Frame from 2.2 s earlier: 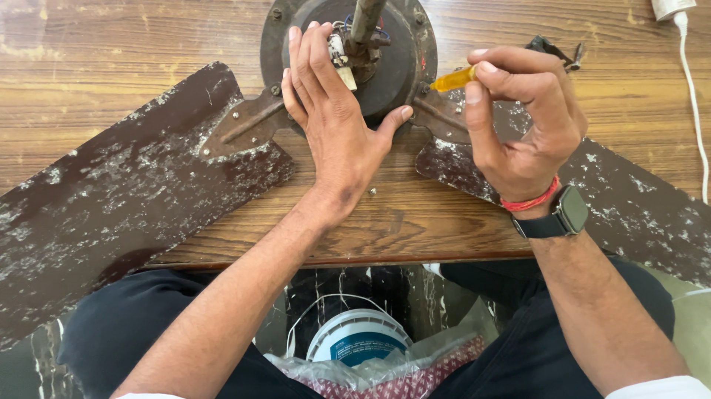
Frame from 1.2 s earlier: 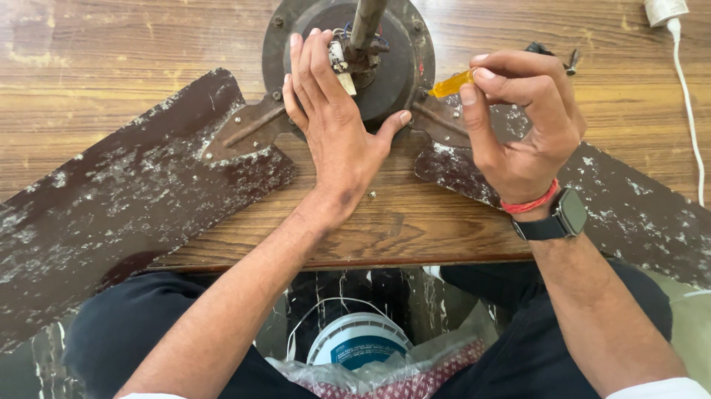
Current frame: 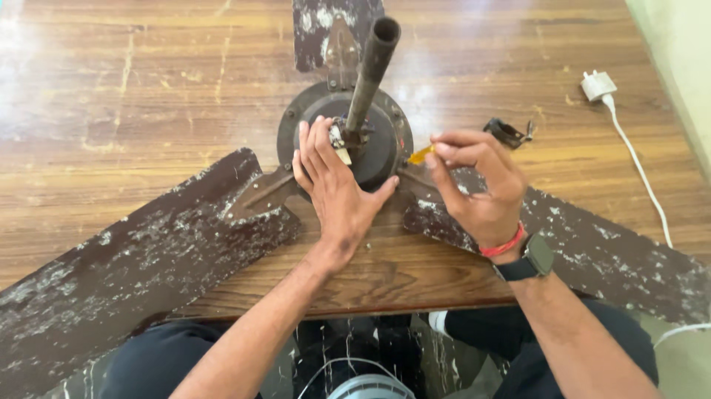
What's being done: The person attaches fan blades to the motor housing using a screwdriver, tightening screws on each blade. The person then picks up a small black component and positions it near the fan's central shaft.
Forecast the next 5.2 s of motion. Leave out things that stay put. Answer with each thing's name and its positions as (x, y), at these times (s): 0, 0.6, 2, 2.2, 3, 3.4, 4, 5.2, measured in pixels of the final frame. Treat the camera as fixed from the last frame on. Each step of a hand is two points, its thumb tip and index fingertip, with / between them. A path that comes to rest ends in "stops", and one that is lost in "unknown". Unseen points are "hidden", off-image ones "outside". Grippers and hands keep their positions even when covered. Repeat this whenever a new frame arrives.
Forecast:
left hand: (395, 180)/(323, 118) (398, 176)/(322, 115) (388, 183)/(403, 168) stops

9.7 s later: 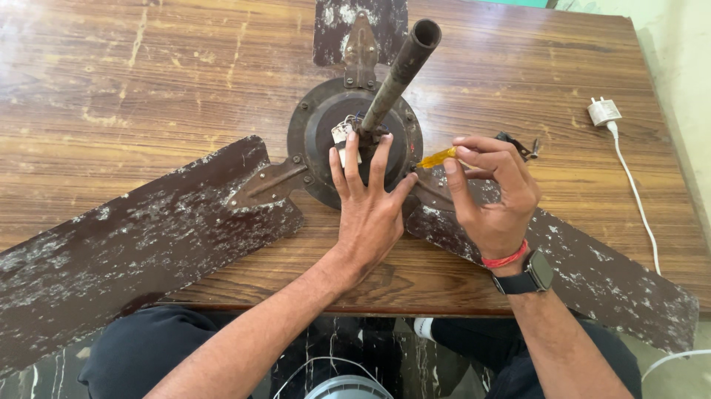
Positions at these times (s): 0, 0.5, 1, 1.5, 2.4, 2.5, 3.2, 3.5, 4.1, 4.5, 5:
yellow-handled screwdriver: (437, 157) (437, 158) (437, 158) (437, 158) (435, 156) (435, 156) (435, 156) (437, 157) (455, 201) (388, 249) (391, 248)
left hand: (393, 194)/(412, 180) (393, 194)/(412, 180) (392, 194)/(411, 180) (392, 193)/(412, 180) (390, 195)/(410, 180) (390, 196)/(410, 181) (391, 194)/(410, 181) (401, 190)/(401, 165) (370, 210)/(395, 169) (361, 201)/(387, 175) (361, 199)/(387, 179)
right hand: (450, 159)/(461, 156) (451, 160)/(462, 157) (452, 158)/(462, 154) (449, 158)/(463, 155) (441, 161)/(459, 147) (440, 160)/(458, 148) (438, 159)/(452, 137) (442, 156)/(454, 140) (453, 170)/(429, 167) (368, 259)/(377, 244) (372, 253)/(370, 241)

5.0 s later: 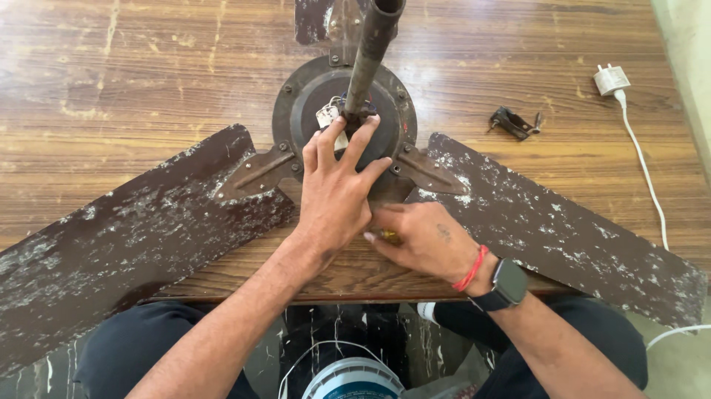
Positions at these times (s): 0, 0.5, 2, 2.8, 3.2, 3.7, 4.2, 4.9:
yellow-handled screwdriver: (390, 235) (454, 171) (446, 168) (447, 171) (445, 171) (445, 172) (456, 169) (437, 182)
small metal screw: hidden hidden hidden hidden hidden hidden (422, 151) (400, 172)
left hand: (358, 184)/(385, 162) (364, 174)/(376, 155) (390, 177)/(327, 104) (391, 178)/(334, 118) stops
right hand: (370, 241)/(369, 228) (426, 157)/(427, 148) (411, 183)/(428, 155) (412, 184)/(429, 155) (410, 185)/(428, 155) (409, 186)/(427, 157) (426, 159)/(428, 148) (410, 177)/(401, 163)

